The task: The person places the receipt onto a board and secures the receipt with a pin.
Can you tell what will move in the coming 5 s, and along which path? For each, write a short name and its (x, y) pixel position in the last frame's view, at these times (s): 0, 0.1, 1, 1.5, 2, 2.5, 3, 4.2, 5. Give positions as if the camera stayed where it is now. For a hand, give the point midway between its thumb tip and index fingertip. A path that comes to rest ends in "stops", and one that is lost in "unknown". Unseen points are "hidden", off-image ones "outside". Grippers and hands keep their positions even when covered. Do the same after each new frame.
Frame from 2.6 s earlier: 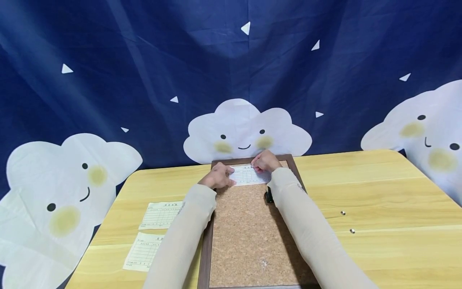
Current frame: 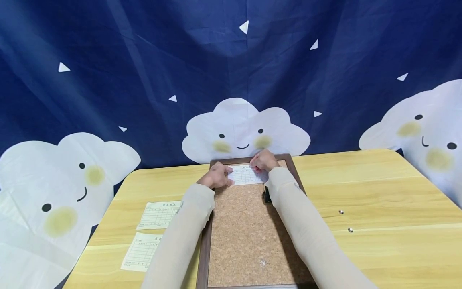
left hand: (231, 177) (231, 177) (232, 177) (232, 177) (232, 177) (232, 177) (231, 174) (224, 172) (217, 179)
right hand: (251, 167) (251, 167) (251, 167) (251, 167) (251, 167) (252, 167) (254, 167) (267, 172) (281, 179)

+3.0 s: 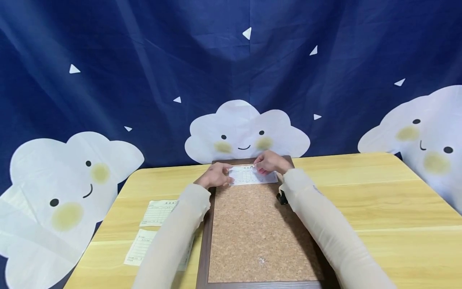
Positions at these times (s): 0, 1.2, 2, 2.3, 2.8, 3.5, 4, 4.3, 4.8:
left hand: (232, 174) (225, 172) (219, 179) (217, 181) (208, 186) (191, 191) (177, 196) (171, 198) (161, 201)
right hand: (255, 167) (267, 172) (281, 179) (285, 180) (294, 190) (301, 202) (306, 208) (307, 211) (308, 212)

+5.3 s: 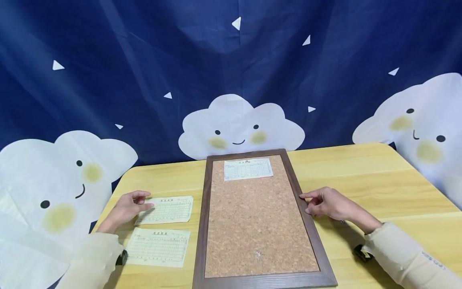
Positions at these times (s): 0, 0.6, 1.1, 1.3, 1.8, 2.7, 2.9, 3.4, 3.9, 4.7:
pale yellow paper receipt: (165, 210) (167, 209) (170, 210) (172, 208) (175, 200) (175, 194) (175, 194) (182, 192) (196, 194) (207, 194)
left hand: (150, 202) (148, 206) (149, 207) (149, 206) (152, 196) (147, 187) (147, 186) (152, 185) (167, 184) (180, 183)

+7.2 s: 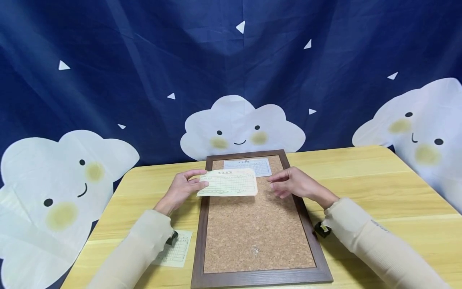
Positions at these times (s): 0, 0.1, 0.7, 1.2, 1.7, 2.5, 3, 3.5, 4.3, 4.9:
pale yellow paper receipt: (229, 182) (229, 182) (234, 181) (239, 184) (241, 183) (246, 183) (248, 185) (248, 186) (249, 188) (248, 190)
left hand: (206, 179) (207, 179) (212, 179) (216, 179) (218, 180) (220, 181) (222, 183) (223, 185) stops

